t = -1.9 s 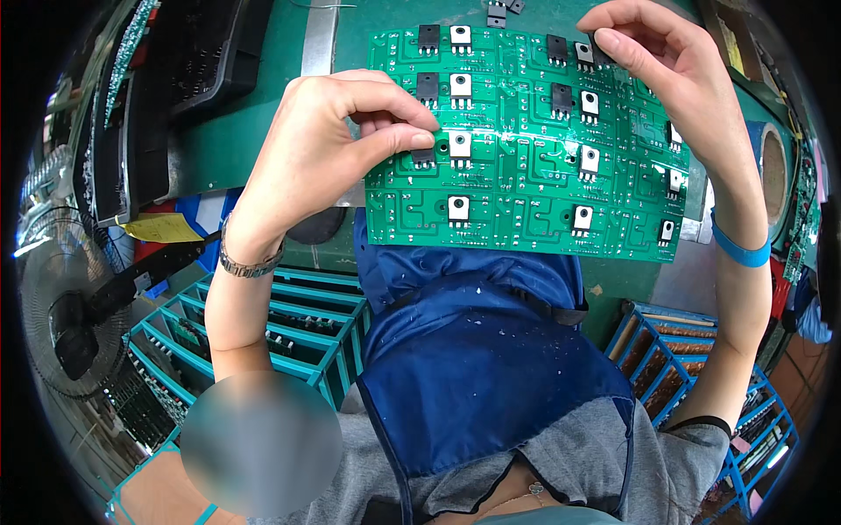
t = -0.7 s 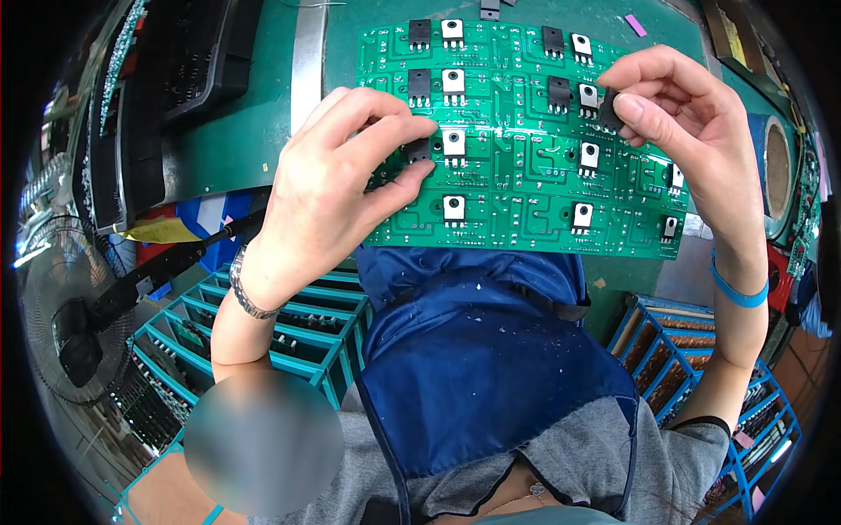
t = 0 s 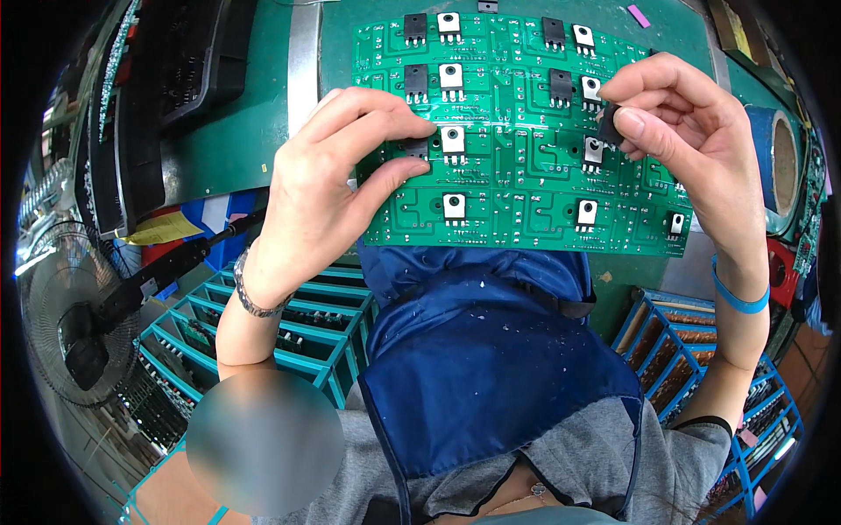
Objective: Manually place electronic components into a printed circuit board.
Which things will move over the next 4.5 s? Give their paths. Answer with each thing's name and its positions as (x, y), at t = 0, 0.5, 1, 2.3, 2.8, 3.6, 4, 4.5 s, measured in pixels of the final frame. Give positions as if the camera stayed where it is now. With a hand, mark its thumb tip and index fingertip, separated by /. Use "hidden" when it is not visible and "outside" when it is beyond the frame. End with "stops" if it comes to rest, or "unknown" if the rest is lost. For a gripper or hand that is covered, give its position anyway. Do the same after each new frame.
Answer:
green printed circuit board: (532, 133) (532, 133) (532, 133) (539, 130) (549, 123) (544, 125) (539, 128) (533, 126)
black three-pin transistor: (417, 148) (419, 137) (423, 142) (424, 137) (438, 124) (427, 129) (423, 144) (419, 141)
black three-pin transistor: (611, 125) (605, 140) (601, 154) (570, 274) (597, 282) (578, 273) (573, 326) (576, 137)
left hand: (406, 166)/(423, 128) (418, 156)/(425, 103) (414, 131)/(404, 71) (355, 133)/(369, 114) (336, 120)/(405, 115) (418, 138)/(377, 94) (410, 140)/(362, 90) (527, 16)/(522, 1)
right hand: (620, 119)/(609, 93) (614, 134)/(602, 106) (611, 150)/(603, 124) (556, 221)/(537, 253) (585, 222)/(579, 267) (562, 221)/(571, 268) (559, 283)/(535, 304) (589, 135)/(587, 112)

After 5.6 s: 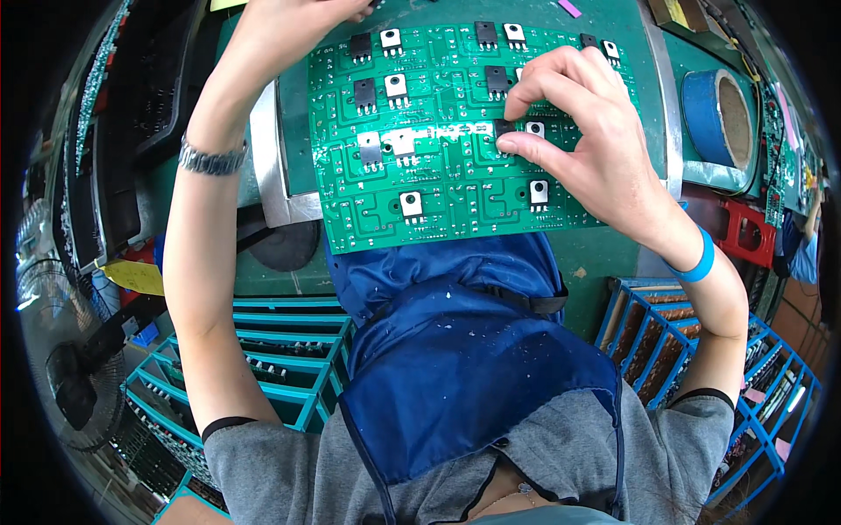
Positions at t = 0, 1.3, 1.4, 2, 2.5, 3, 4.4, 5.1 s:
black three-pin transistor: (367, 8) (349, 66) (349, 66) (339, 115) (333, 181) (338, 221) (376, 211) (378, 204)
black three-pin transistor: hidden hidden hidden hidden hidden outside (630, 156) (541, 212)
left hand: outside (337, 61)/(344, 50) (334, 62)/(343, 50) (326, 114)/(327, 96) (320, 181)/(317, 158) (322, 202)/(321, 180) (368, 190)/(374, 178) (378, 212)/(375, 178)
right hand: (514, 139)/(524, 111) (511, 142)/(514, 108) (514, 140)/(520, 105) (422, 3)/outside (426, 9)/outside outside (636, 143)/(621, 124) (554, 201)/(556, 184)

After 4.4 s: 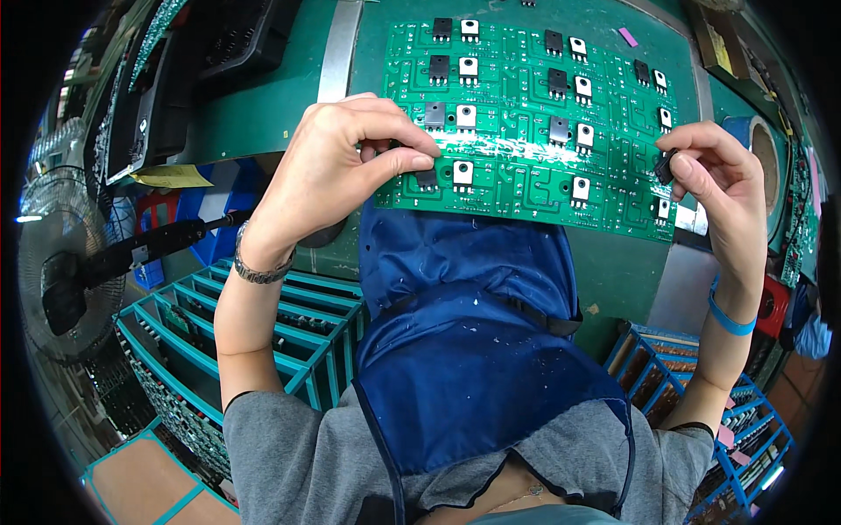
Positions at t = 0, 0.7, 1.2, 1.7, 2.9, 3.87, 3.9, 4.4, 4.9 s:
black three-pin transistor: (666, 167) (581, 203) (557, 192) stops
black three-pin transistor: hidden hidden hidden hidden (654, 71) (662, 118) (654, 116) (648, 112) (648, 112)
black three-pin transistor: hidden hidden hidden hidden outside (478, 4) (476, 4) (619, 99) (641, 167)
left hand: (419, 159)/(428, 149) (424, 182)/(430, 147) (418, 163)/(412, 139) (419, 164)/(414, 139) outside outside outside (611, 91)/(606, 79) (639, 156)/(634, 144)
right hand: (673, 159)/(661, 143) (593, 200)/(596, 186) (557, 183)/(569, 171) (555, 183)/(572, 153) (655, 72)/(651, 68) (659, 121)/(669, 101) (653, 119)/(663, 99) (660, 111)/(672, 93) (679, 123)/(671, 111)

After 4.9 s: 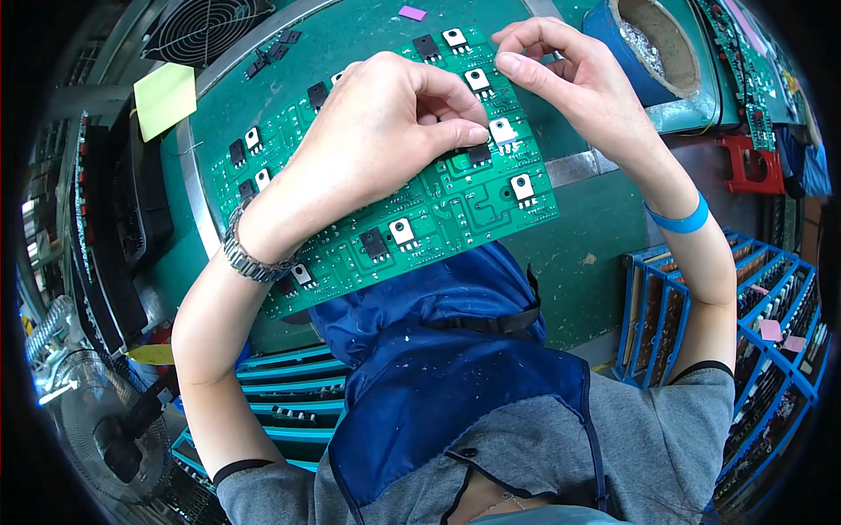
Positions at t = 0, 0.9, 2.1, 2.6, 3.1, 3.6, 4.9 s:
black three-pin transistor: hidden hidden hidden (270, 48) (424, 57) (508, 196) (498, 188)
left hand: (474, 136)/(468, 124) (471, 133)/(467, 119) (241, 152)/(249, 143) (197, 178)/(211, 170) (209, 195)/(218, 186) (205, 198)/(214, 188) (201, 201)/(210, 189)
right hand: (506, 65)/(500, 54) (504, 70)/(500, 61) (299, 37)/(287, 31) (296, 29)/(284, 27) (448, 67)/(439, 55) (507, 191)/(510, 172) (494, 189)/(492, 170)

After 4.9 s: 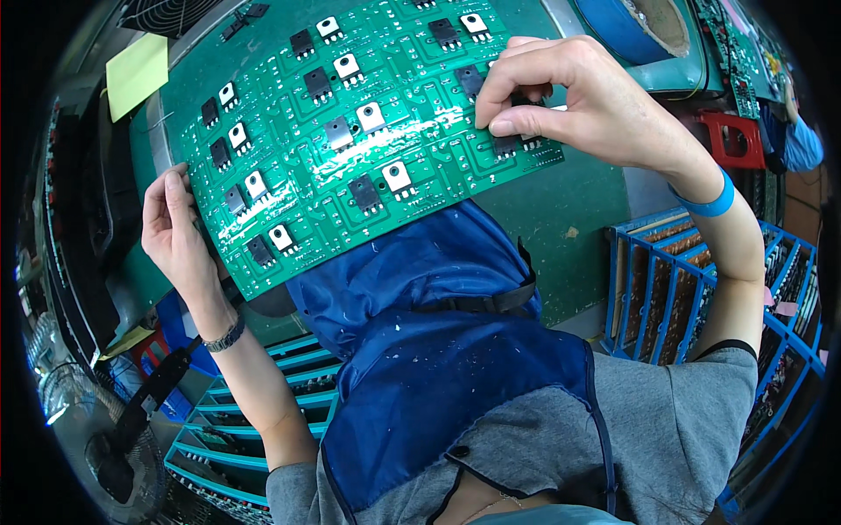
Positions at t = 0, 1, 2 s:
green printed circuit board: (346, 121) (346, 121) (354, 102)
black three-pin transistor: (338, 133) (338, 133) (370, 117)
black three-pin transistor: (364, 193) (364, 193) (390, 192)
black three-pin transistor: (443, 31) (443, 31) (509, 19)
black three-pin transistor: (469, 80) (469, 80) (531, 85)
black three-pin transistor: (503, 138) (501, 137) (546, 154)
left hand: (173, 177)/(183, 165) (177, 174)/(186, 163) (200, 192)/(203, 150)
right hand: (500, 138)/(496, 119) (506, 143)/(503, 99) (580, 42)/(545, 26)

